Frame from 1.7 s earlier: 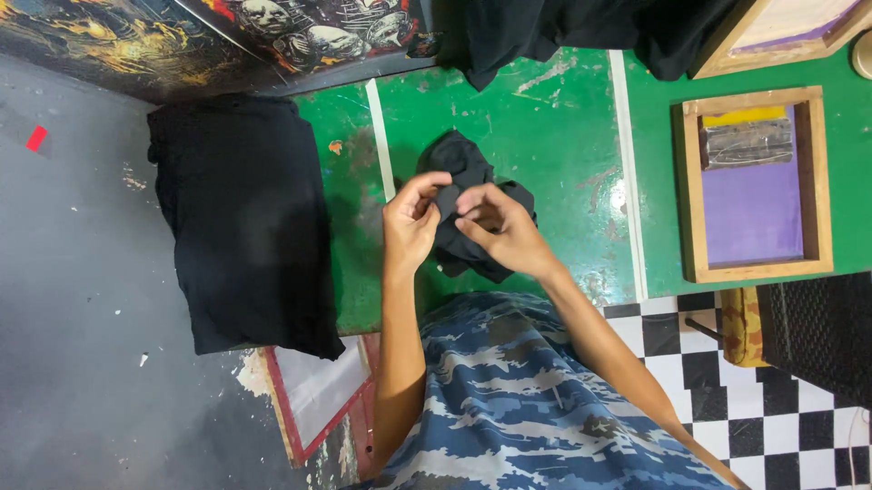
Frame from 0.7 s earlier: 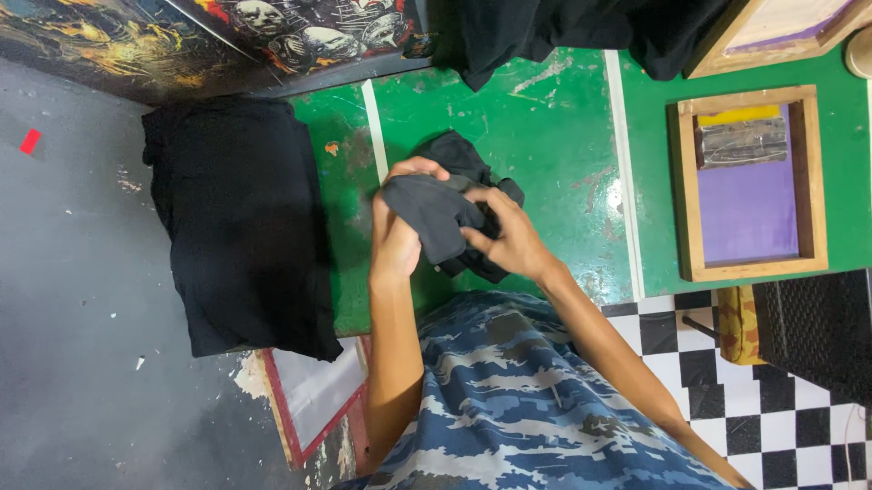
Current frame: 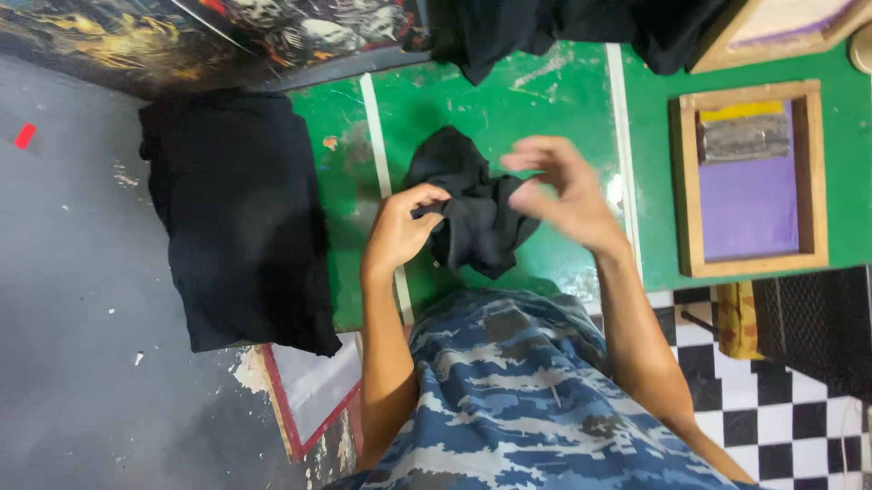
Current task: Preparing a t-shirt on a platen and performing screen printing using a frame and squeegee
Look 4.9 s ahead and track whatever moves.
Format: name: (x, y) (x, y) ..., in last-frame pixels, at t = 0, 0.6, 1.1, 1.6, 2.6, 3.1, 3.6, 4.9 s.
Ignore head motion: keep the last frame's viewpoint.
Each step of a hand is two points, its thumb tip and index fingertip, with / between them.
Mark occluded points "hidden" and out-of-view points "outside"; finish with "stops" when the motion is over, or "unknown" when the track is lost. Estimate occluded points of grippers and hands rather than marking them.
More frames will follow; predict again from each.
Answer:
crumpled black t-shirt: (474, 207) (457, 210) (475, 211) (448, 198) (460, 200) (486, 185) (487, 164) (506, 171)
left hand: (443, 214)/(451, 195) (388, 167)/(386, 162) (479, 212)/(459, 168) (386, 175)/(383, 160) (309, 152)/(302, 140) (517, 227)/(464, 150) (446, 178)/(451, 189) (440, 186)/(451, 188)
right hand: (506, 201)/(520, 145) (547, 142)/(472, 173) (492, 185)/(484, 213) (489, 226)/(479, 224) (534, 171)/(531, 175) (569, 142)/(539, 134) (498, 195)/(512, 144) (494, 217)/(492, 218)

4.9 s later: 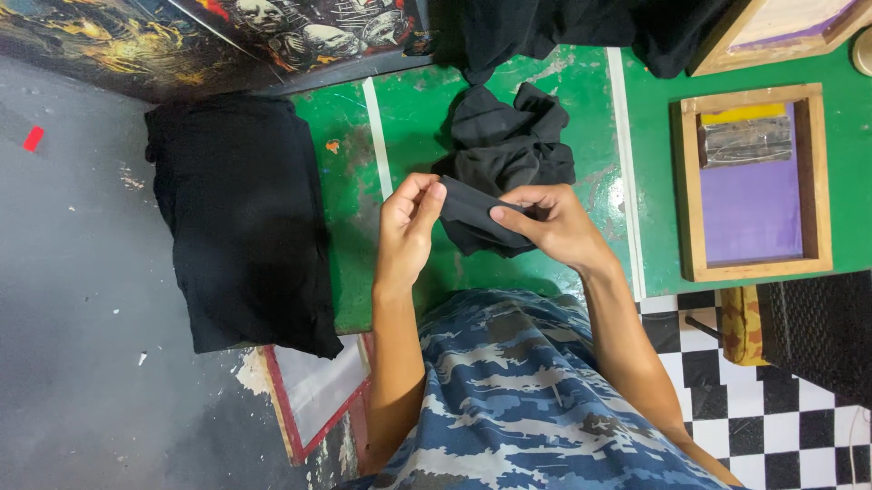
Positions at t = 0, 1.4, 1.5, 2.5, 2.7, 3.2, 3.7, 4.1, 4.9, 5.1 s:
left hand: (439, 186)/(450, 188) (466, 192)/(464, 178) (458, 189)/(454, 174) (375, 197)/(382, 198) (473, 233)/(460, 196) (448, 235)/(456, 227) (482, 258)/(479, 264) (411, 246)/(417, 214) (477, 236)/(475, 189) (491, 233)/(489, 233)
right hand: (492, 216)/(490, 217) (477, 211)/(484, 182) (473, 211)/(480, 205) (518, 227)/(514, 230) (508, 227)/(502, 231) (511, 247)/(519, 255) (490, 256)/(494, 258) (517, 241)/(516, 247) (511, 246)/(510, 251) (512, 244)/(519, 252)

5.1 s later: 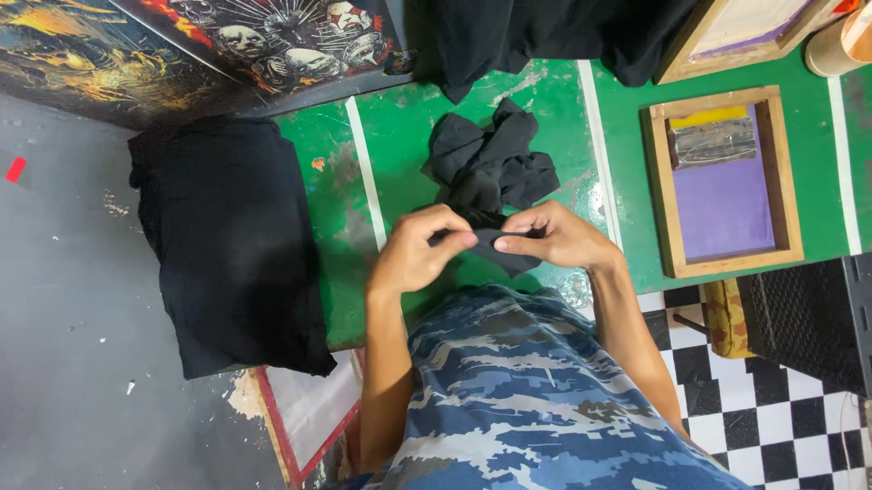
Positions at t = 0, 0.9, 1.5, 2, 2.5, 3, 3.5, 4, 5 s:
crumpled black t-shirt: (490, 181) (501, 216) (508, 206) (477, 195) (494, 202) (487, 207) (494, 208) (502, 206) (469, 203)
left hand: (475, 237)/(473, 237) (477, 225)/(478, 234) (496, 246)/(499, 202) (356, 181)/(370, 175) (476, 222)/(474, 225) (427, 238)/(434, 217) (429, 223)/(437, 226) (502, 251)/(499, 235) (399, 223)/(377, 205)
right hand: (497, 247)/(504, 254) (515, 246)/(526, 256) (495, 242)/(491, 245) (525, 239)/(527, 245) (498, 235)/(502, 239) (502, 224)/(498, 229) (517, 240)/(514, 245) (497, 247)/(497, 250) (538, 212)/(547, 199)

